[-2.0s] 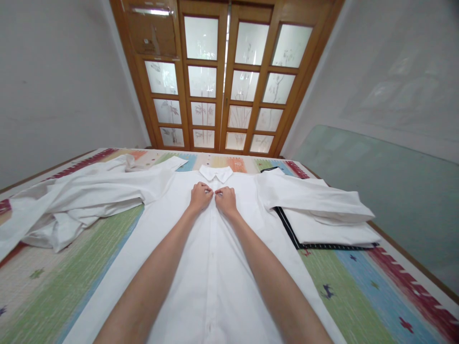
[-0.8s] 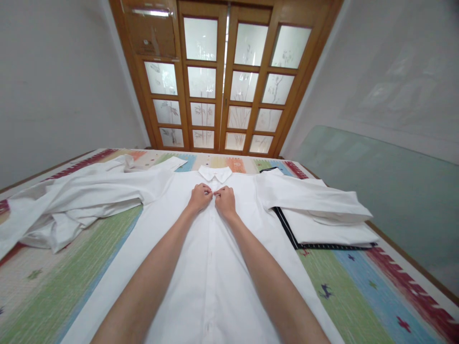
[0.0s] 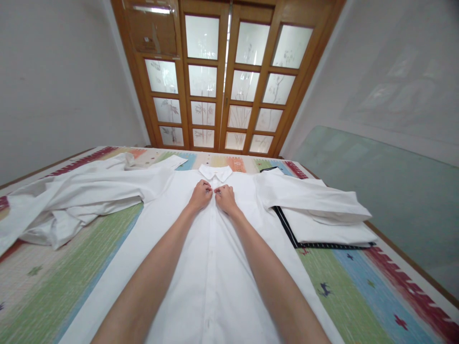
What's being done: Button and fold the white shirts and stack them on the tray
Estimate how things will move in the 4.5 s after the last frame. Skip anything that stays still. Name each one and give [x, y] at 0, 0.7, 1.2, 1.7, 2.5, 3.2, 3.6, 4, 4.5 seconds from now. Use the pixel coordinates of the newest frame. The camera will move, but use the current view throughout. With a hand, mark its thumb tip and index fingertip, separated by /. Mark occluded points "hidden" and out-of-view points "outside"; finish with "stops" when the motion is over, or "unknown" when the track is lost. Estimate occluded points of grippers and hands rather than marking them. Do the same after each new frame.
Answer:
left hand: [210, 192]/[213, 193] [210, 192]/[213, 193] [210, 192]/[211, 193] [208, 192]/[212, 193] [179, 201]/[177, 191] [175, 210]/[174, 197] [186, 228]/[187, 213] [200, 281]/[209, 249] [143, 277]/[153, 245]
right hand: [217, 194]/[214, 192] [215, 192]/[214, 193] [217, 192]/[216, 193] [214, 194]/[213, 192] [234, 205]/[236, 195] [248, 221]/[253, 207] [247, 237]/[248, 219] [246, 323]/[237, 277] outside/[229, 303]

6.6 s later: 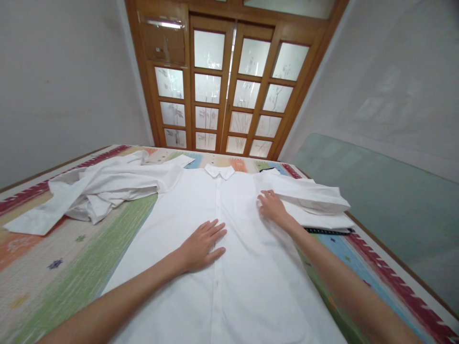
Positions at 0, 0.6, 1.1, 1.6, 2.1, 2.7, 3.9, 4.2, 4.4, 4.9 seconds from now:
left hand: [224, 251]/[229, 233] [223, 251]/[228, 233] [223, 253]/[227, 232] [223, 254]/[226, 230] [222, 243]/[215, 220] [195, 209]/[191, 198] [207, 204]/[216, 205] [213, 207]/[219, 208] [218, 209]/[220, 209] [218, 208]/[219, 209]
right hand: [264, 205]/[259, 201] [281, 190]/[278, 192] [274, 189]/[273, 191] [241, 203]/[248, 195] [230, 200]/[233, 192] [228, 198]/[235, 189] [216, 209]/[219, 209] [223, 207]/[221, 211] stops

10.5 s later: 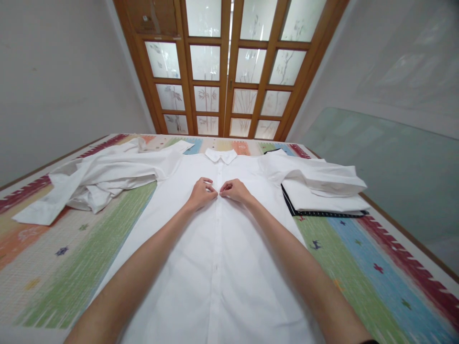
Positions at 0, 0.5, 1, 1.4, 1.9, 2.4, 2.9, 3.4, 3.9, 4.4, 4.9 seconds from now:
left hand: [215, 193]/[215, 195] [218, 192]/[215, 195] [216, 193]/[215, 194] [214, 190]/[212, 192] [215, 192]/[215, 194] [216, 193]/[217, 194] [209, 193]/[216, 192] [211, 193]/[216, 192] [211, 222]/[217, 207] [210, 248]/[219, 222] outside/[209, 275]
right hand: [221, 194]/[220, 194] [221, 195]/[218, 195] [220, 195]/[218, 196] [221, 195]/[219, 196] [221, 195]/[219, 195] [221, 194]/[219, 195] [221, 194]/[218, 194] [220, 219]/[212, 208] [225, 263]/[216, 234] [213, 226]/[221, 229] [225, 224]/[223, 226]

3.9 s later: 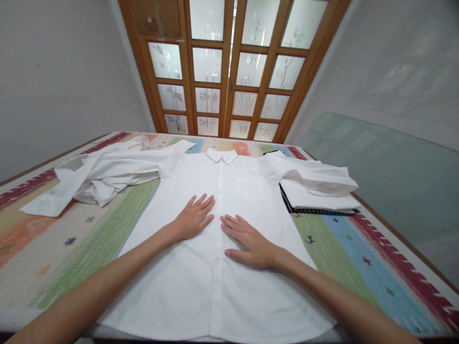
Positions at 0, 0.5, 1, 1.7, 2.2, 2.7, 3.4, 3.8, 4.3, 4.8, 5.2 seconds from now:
left hand: [212, 217]/[218, 203] [212, 241]/[220, 217] [182, 339]/[212, 263] [217, 218]/[219, 218] [218, 217]/[218, 219] [218, 219]/[218, 219] [220, 213]/[216, 222] [219, 217]/[218, 221] [218, 216]/[218, 219] stops
right hand: [226, 254]/[217, 228] [215, 221]/[222, 224] [226, 219]/[224, 221] [225, 218]/[223, 220] [224, 216]/[221, 219] [223, 216]/[220, 219] [222, 220]/[220, 220] stops

